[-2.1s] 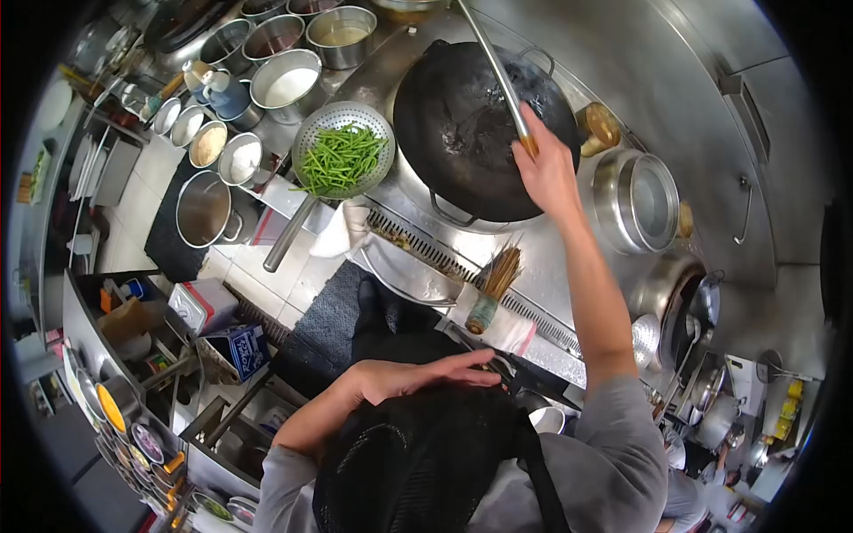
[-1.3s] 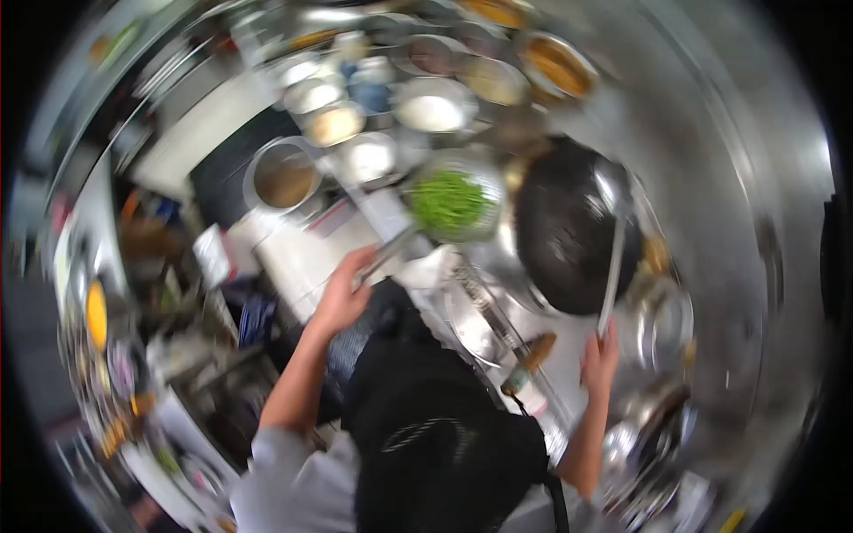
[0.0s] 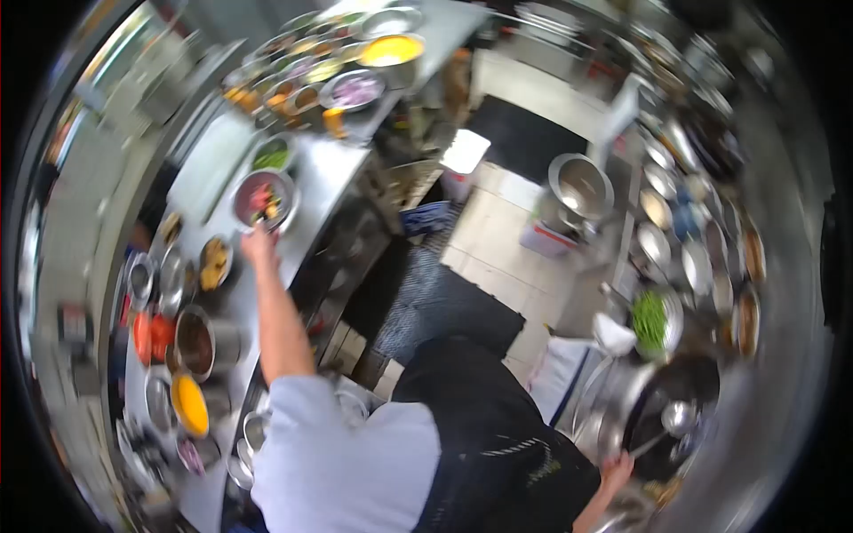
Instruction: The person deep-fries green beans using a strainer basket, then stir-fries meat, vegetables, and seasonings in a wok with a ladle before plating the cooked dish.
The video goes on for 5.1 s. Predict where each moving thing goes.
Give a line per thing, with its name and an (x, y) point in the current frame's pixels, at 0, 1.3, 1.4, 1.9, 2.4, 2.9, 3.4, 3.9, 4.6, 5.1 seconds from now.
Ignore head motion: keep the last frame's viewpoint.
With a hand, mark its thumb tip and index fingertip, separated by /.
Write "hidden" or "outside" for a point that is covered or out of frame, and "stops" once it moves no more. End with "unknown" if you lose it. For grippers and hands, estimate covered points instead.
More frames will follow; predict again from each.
long-handled steel ladle: (656, 440) (661, 489) (663, 487) (668, 466) (673, 444) (641, 472) (639, 463) (644, 463) (671, 467) (674, 434)
small steel bowl: (264, 200) (713, 423) (714, 421) (718, 371) (487, 218) (234, 214) (230, 202) stops
left hand: (261, 217)/(260, 221) (703, 406)/(713, 408) (706, 402)/(717, 403) (702, 361)/(705, 355) (474, 238)/(474, 227) (245, 224)/(251, 223) (267, 256)/(261, 258) (464, 275)/(463, 270) (619, 430)/(647, 431) (627, 420)/(648, 426)
right hand: (629, 455)/(626, 459) outside/(623, 523) outside/(626, 520) (622, 491)/(624, 489) (632, 474)/(647, 469) (592, 483)/(613, 469) (606, 494)/(623, 483) (599, 507)/(619, 498) (627, 487)/(639, 486) (644, 453)/(646, 454)

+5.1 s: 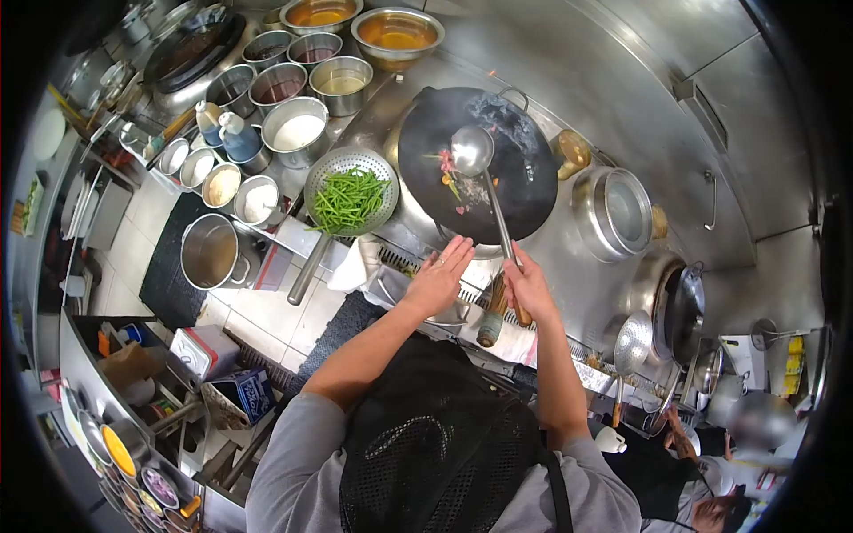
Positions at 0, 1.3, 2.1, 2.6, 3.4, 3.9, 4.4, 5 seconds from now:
long-handled steel ladle: (494, 204) (545, 259) (508, 205) (507, 195) (549, 265) (530, 217) (530, 194) (512, 230)
left hand: (454, 282)/(472, 250) (449, 281)/(465, 259) (452, 282)/(464, 265) unknown
right hand: (506, 264)/(510, 246) (583, 344)/(579, 306) (513, 262)/(520, 247) (510, 246)/(517, 230) (597, 326)/(587, 299) (547, 249)/(544, 223) (542, 257)/(546, 233) (537, 291)/(536, 270)

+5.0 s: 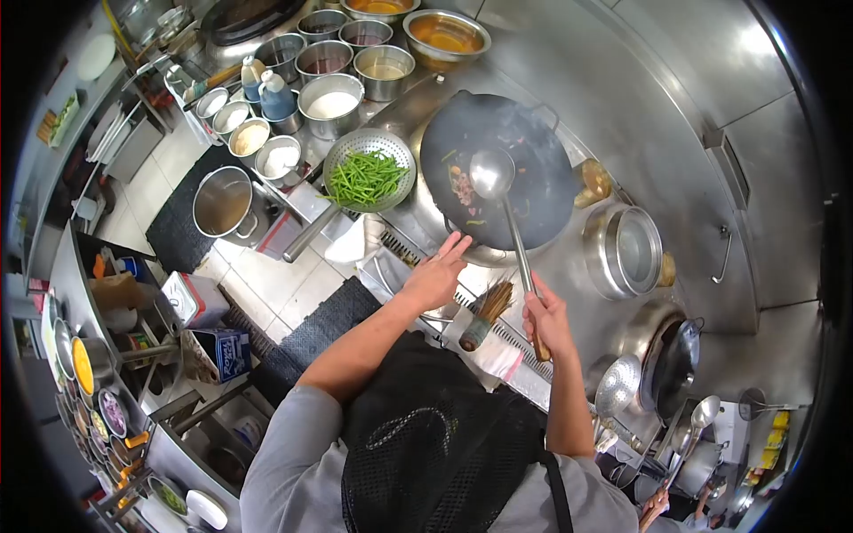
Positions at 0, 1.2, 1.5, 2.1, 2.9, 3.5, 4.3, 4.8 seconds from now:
long-handled steel ladle: (514, 233) (365, 28) (358, 37) (482, 95) (548, 269) (529, 230) (513, 249) (500, 266)
left hand: (454, 281)/(463, 266) (380, 192)/(392, 175) (365, 175)/(379, 159) (407, 227)/(418, 208) (459, 277)/(472, 253) (447, 295)/(454, 274) (239, 507)/(240, 507) (247, 498)/(246, 492)
right hand: (527, 297)/(531, 278) (367, 54)/(384, 45) (359, 54)/(375, 45) (510, 150)/(504, 135) (588, 347)/(584, 311) (535, 262)/(539, 242) (451, 309)/(445, 277) (541, 314)/(533, 284)

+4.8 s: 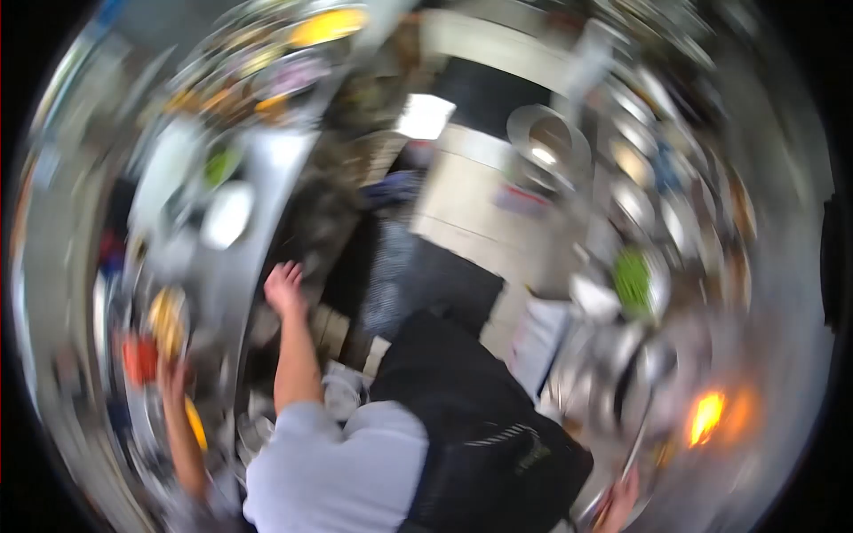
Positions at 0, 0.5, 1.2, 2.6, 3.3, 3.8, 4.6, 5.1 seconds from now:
long-handled steel ladle: (640, 426) (653, 435) (655, 439) (657, 422) (660, 422) (640, 435) (660, 407) (659, 418)
left hand: (278, 266)/(281, 261) (417, 244)/(417, 244) (605, 409)/(636, 403) (624, 326)/(639, 318) (617, 404)/(638, 401) (609, 393)/(636, 394) (597, 279)/(594, 267) (609, 309)/(605, 302)
right hand: (620, 470)/(633, 453) (618, 454)/(635, 452) (608, 453)/(626, 456) (628, 445)/(632, 441) (626, 439)/(642, 438) (600, 483)/(617, 474) (634, 431)/(638, 427) (626, 446)/(634, 442)

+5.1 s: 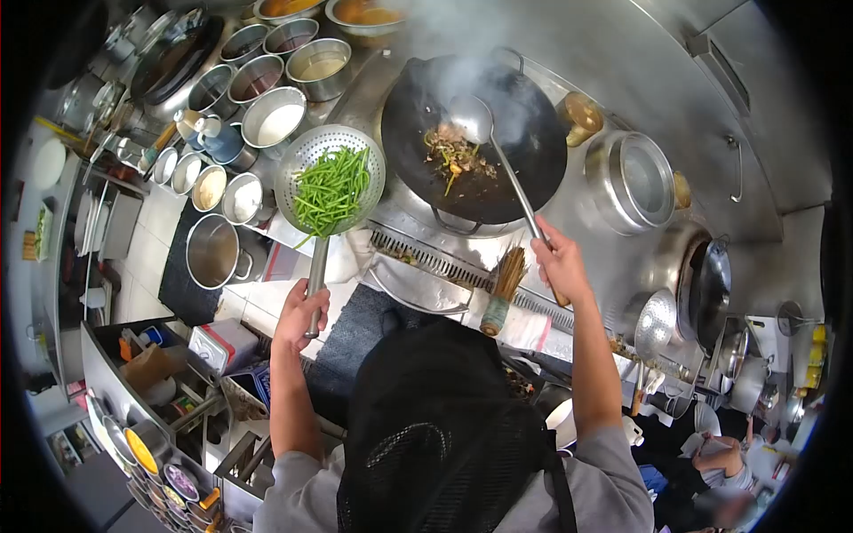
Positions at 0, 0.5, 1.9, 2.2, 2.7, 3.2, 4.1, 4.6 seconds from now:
long-handled steel ladle: (512, 177) (513, 180) (505, 198) (558, 237) (524, 164) (490, 161) (545, 221) (532, 204)
perforated steel strainer: (331, 180) (372, 126) (330, 185) (333, 170) stops
dark sauce squeeze bottle: (221, 140) (221, 140) (221, 140) (221, 140) (218, 136) (178, 121) (417, 190) (209, 130)
left hand: (328, 292)/(323, 290) (372, 259)/(357, 251) (319, 275)/(317, 277) (223, 180)/(196, 169) (240, 138)/(202, 145) (187, 112)/(161, 122) (433, 187)/(423, 167) (229, 118)/(191, 124)
right hand: (535, 244)/(538, 221) (534, 255)/(536, 227) (582, 269)/(565, 240) (640, 328)/(629, 283) (508, 231)/(526, 211) (521, 227)/(524, 195) (561, 306)/(561, 278) (621, 286)/(602, 256)

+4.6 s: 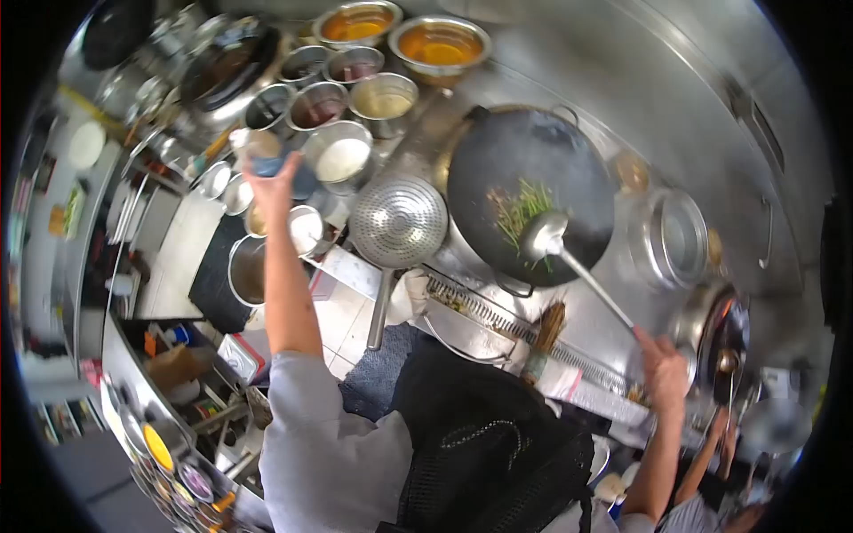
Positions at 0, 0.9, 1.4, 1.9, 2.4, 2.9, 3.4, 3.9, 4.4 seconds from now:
long-handled steel ladle: (586, 277) (581, 240) (565, 274) (581, 263) (555, 258) (586, 378) (592, 346) (589, 305) (583, 342)
black wok: (530, 197) (530, 197) (530, 197) (530, 197) (531, 197) (522, 254) (531, 236) (529, 232) (518, 266)
folded white cloth: (409, 296) (409, 296) (413, 302) (449, 280) (507, 292) (506, 363) (530, 333) (508, 347) (493, 388)
left hand: (299, 154)/(254, 152) (410, 314)/(400, 290) (419, 308)/(406, 288) (442, 271)/(462, 269) (521, 276)/(521, 274) (519, 331)/(521, 330) (533, 325)/(535, 325) (516, 335)/(515, 327) (508, 367)/(509, 352)
right hand: (652, 357)/(641, 330) (570, 311)/(582, 295) (607, 352)/(604, 326) (601, 350)/(610, 325) (585, 335)/(590, 307) (637, 432)/(638, 403) (631, 409)/(629, 382) (614, 375)/(613, 350) (622, 394)/(622, 366)

